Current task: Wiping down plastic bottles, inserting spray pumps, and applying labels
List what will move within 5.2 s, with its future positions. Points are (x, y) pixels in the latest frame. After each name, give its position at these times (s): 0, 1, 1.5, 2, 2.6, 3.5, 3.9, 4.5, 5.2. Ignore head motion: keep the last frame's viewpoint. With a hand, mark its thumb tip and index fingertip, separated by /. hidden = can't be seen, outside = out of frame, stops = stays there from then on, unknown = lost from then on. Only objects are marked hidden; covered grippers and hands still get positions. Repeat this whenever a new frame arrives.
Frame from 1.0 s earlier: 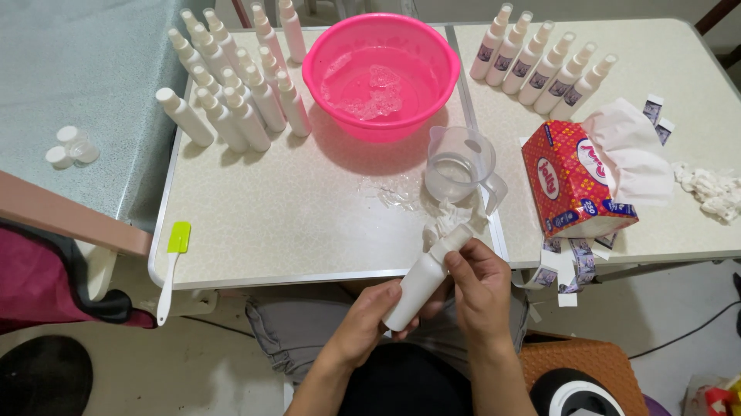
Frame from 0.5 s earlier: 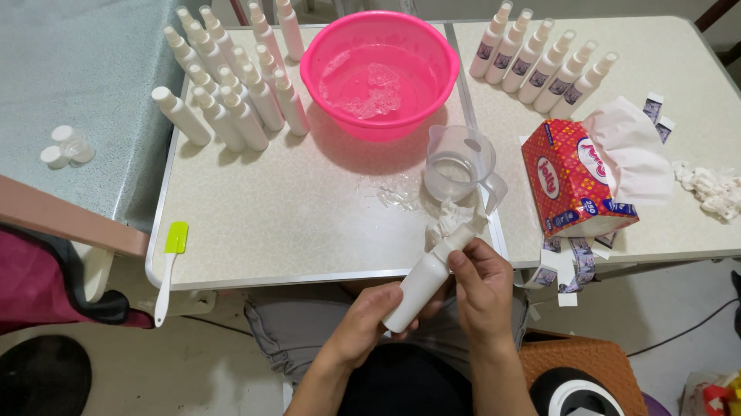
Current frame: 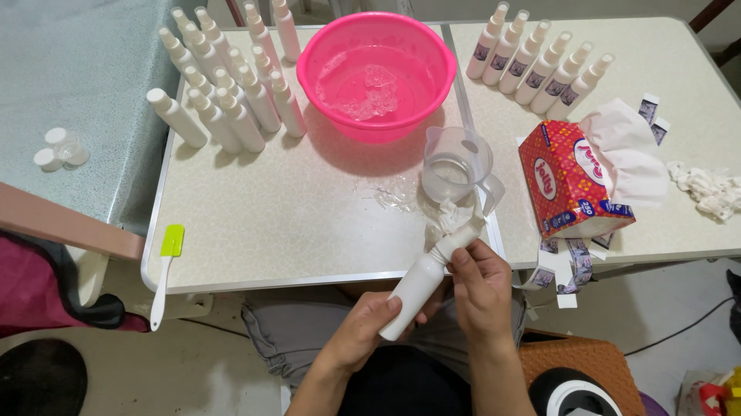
white plastic bottle: (412, 297) (362, 265) (267, 260) (337, 250) (317, 233) (357, 261) (396, 291) (404, 297) (406, 297)
white spray pump with dip tube: (456, 240) (565, 233) (372, 260) (338, 239) stops
crumpled white tissue: (453, 217) (566, 216) (378, 240) (382, 233) (429, 221) (428, 225) (421, 239) (438, 247) (444, 258)
left hand: (399, 298)/(422, 317) (362, 280)/(366, 270) (262, 284)/(288, 249) (337, 266)/(346, 248) (319, 246)/(327, 235) (340, 270)/(376, 265) (371, 291)/(417, 300) (379, 289)/(426, 317) (382, 287)/(425, 318)
right hand: (459, 250)/(449, 243) (564, 241)/(561, 233) (380, 262)/(384, 261) (383, 263)/(381, 246) (428, 243)/(422, 234) (425, 248)/(446, 229) (413, 258)/(422, 245) (451, 263)/(436, 241) (480, 253)/(460, 272)

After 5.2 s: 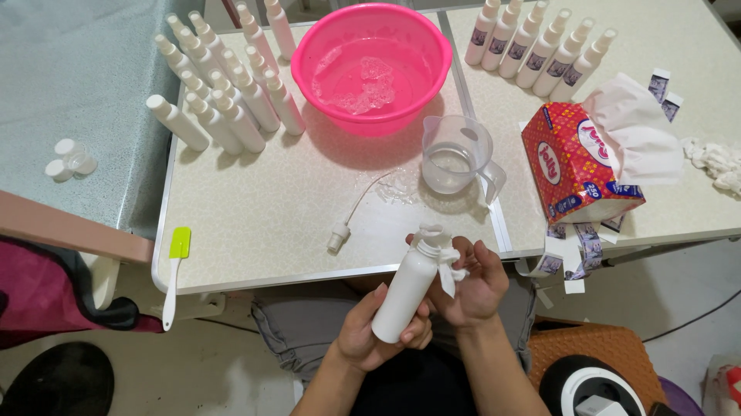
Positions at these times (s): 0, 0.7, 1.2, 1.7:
left hand: (382, 284)/(426, 313) (379, 282)/(425, 307) (388, 287)/(425, 298) (390, 284)/(432, 296)
right hand: (480, 246)/(460, 266) (455, 254)/(450, 240) (448, 246)/(413, 241) (449, 256)/(414, 240)

